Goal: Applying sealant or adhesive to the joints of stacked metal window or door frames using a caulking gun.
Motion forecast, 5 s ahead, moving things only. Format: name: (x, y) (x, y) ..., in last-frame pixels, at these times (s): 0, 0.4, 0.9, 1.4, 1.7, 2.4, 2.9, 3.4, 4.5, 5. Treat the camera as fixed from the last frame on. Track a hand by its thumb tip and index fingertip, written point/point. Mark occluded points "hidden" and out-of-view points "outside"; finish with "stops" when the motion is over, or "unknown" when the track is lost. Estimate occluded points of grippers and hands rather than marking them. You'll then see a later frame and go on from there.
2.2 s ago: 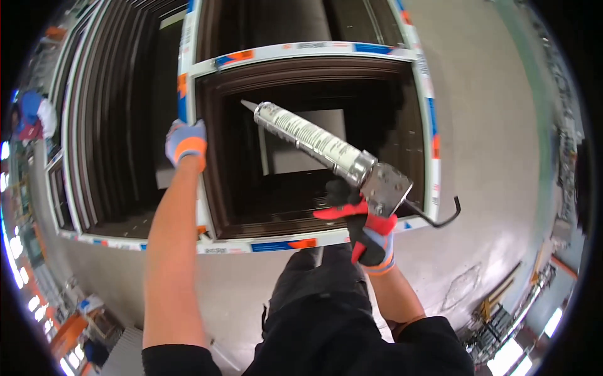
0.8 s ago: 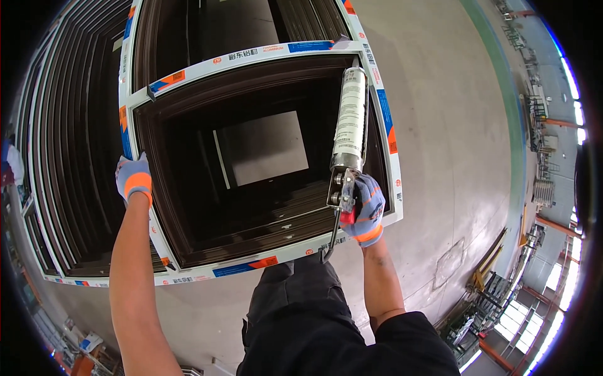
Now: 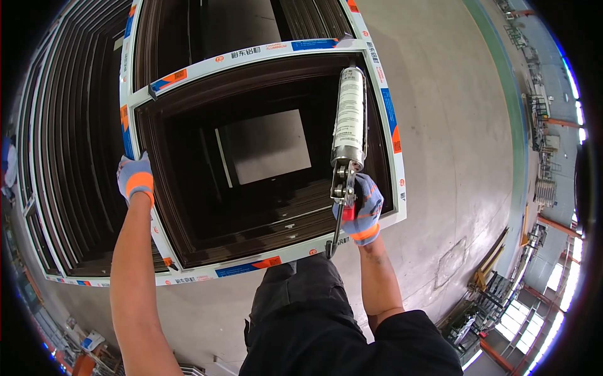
caulking gun with red handle and white cartridge: (349, 144) (346, 147) (351, 146) (332, 160) (335, 146) (334, 142) (333, 142) (331, 142) (330, 140) (325, 191)
left hand: (143, 150)/(130, 159) (143, 150)/(129, 162) (143, 150)/(130, 159) (147, 146)/(132, 157) (145, 147)/(134, 156) (144, 144)/(137, 155) (145, 146)/(139, 157) (143, 145)/(135, 157) (146, 151)/(130, 158) (135, 166)/(110, 167)
right hand: (341, 198)/(349, 178) (341, 197)/(346, 184) (334, 204)/(349, 175) (335, 209)/(334, 187) (336, 197)/(339, 175) (338, 188)/(340, 167) (337, 189)/(339, 169) (336, 188)/(337, 168) (326, 192)/(336, 167) (326, 250)/(330, 220)

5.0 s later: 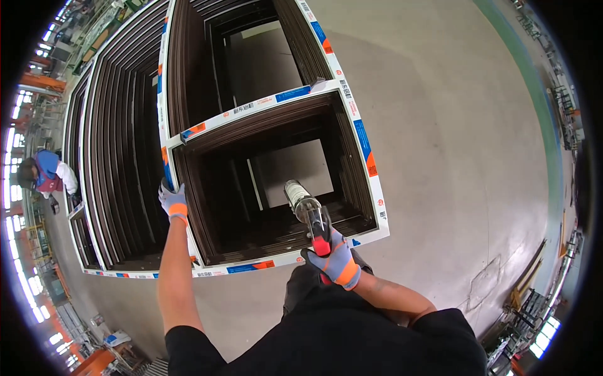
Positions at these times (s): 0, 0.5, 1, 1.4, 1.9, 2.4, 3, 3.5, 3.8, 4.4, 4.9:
caulking gun with red handle and white cartridge: (307, 208) (279, 206) (261, 211) (284, 211) (288, 204) (286, 205) (284, 208) (286, 204) (277, 204) (287, 208) (297, 205)
left hand: (181, 182)/(161, 180) (282, 248)/(279, 232) (219, 237)/(243, 212) (249, 235)/(266, 212) (255, 228)/(270, 221) (254, 227)/(266, 223) (255, 234)/(267, 227) (253, 227)/(264, 226) (244, 223)/(260, 222) (257, 222)/(268, 220) (266, 215)/(273, 217)
right hand: (304, 253)/(310, 230) (270, 269)/(281, 227) (295, 226)/(302, 198) (316, 228)/(324, 207) (321, 222)/(328, 204) stops

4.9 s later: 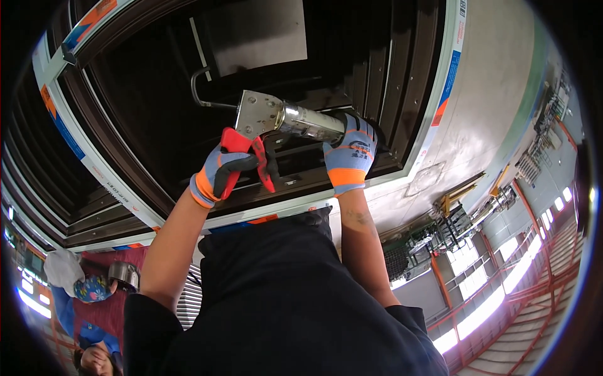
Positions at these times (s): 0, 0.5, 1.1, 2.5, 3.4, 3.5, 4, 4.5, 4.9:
caulking gun with red handle and white cartridge: (290, 119) (286, 120) (290, 118) (413, 216) (466, 174) (477, 171) (499, 130) hidden hidden
left hand: (254, 161)/(262, 156) (253, 168)/(261, 164) (257, 168)/(262, 163) (399, 213)/(420, 209) (460, 175)/(481, 168) (474, 173)/(493, 166) (503, 133)/(516, 124) unknown
right hand: (325, 141)/(344, 115) (324, 141)/(342, 112) (322, 137)/(341, 109) (425, 227)/(433, 190) (447, 200)/(451, 189) (455, 197)/(457, 184) (482, 157)/(487, 141) unknown

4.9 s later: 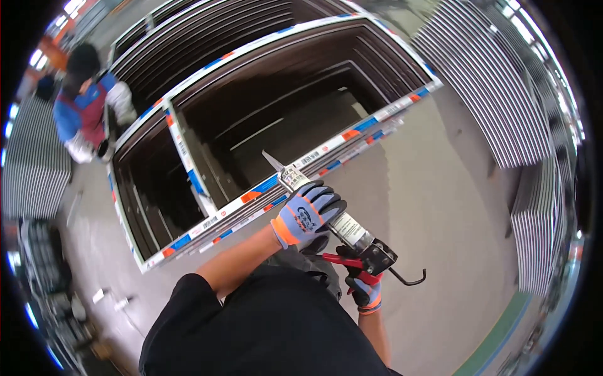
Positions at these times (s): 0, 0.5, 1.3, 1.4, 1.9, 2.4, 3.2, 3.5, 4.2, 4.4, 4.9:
caulking gun with red handle and white cartridge: (349, 230) (316, 152) (296, 100) (292, 111) (276, 146) (267, 150) (267, 152) (269, 157) (263, 147) (270, 142) (264, 149)
left hand: (328, 224)/(342, 205) (300, 164)/(295, 137) (189, 161)/(170, 168) (190, 163)/(173, 172) (189, 143)/(183, 148) (189, 151)/(182, 157) (189, 151)/(182, 158) (189, 150)/(182, 157) (189, 151)/(181, 158) (188, 152)/(181, 157) (186, 160)/(176, 166)
right hand: (346, 282)/(358, 247) (354, 194)/(337, 175) (339, 103)/(323, 101) (336, 108)/(322, 106) (313, 126)/(299, 131) (301, 129)/(288, 136) (298, 135)/(291, 140) (302, 143)/(291, 147) (301, 133)/(279, 133) (301, 122)/(288, 129) (291, 130)/(286, 142)

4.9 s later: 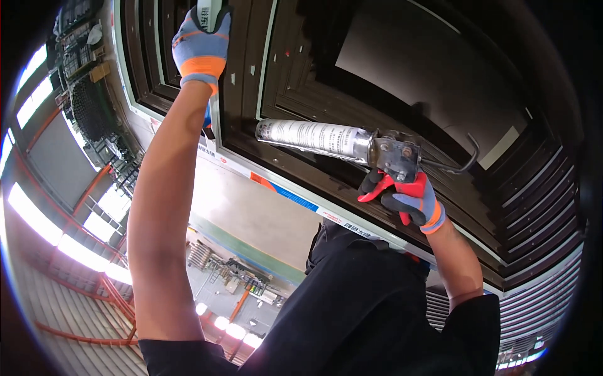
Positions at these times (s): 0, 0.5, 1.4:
right hand: (389, 201)/(374, 180) (383, 187)/(365, 160) (381, 188)/(370, 168)

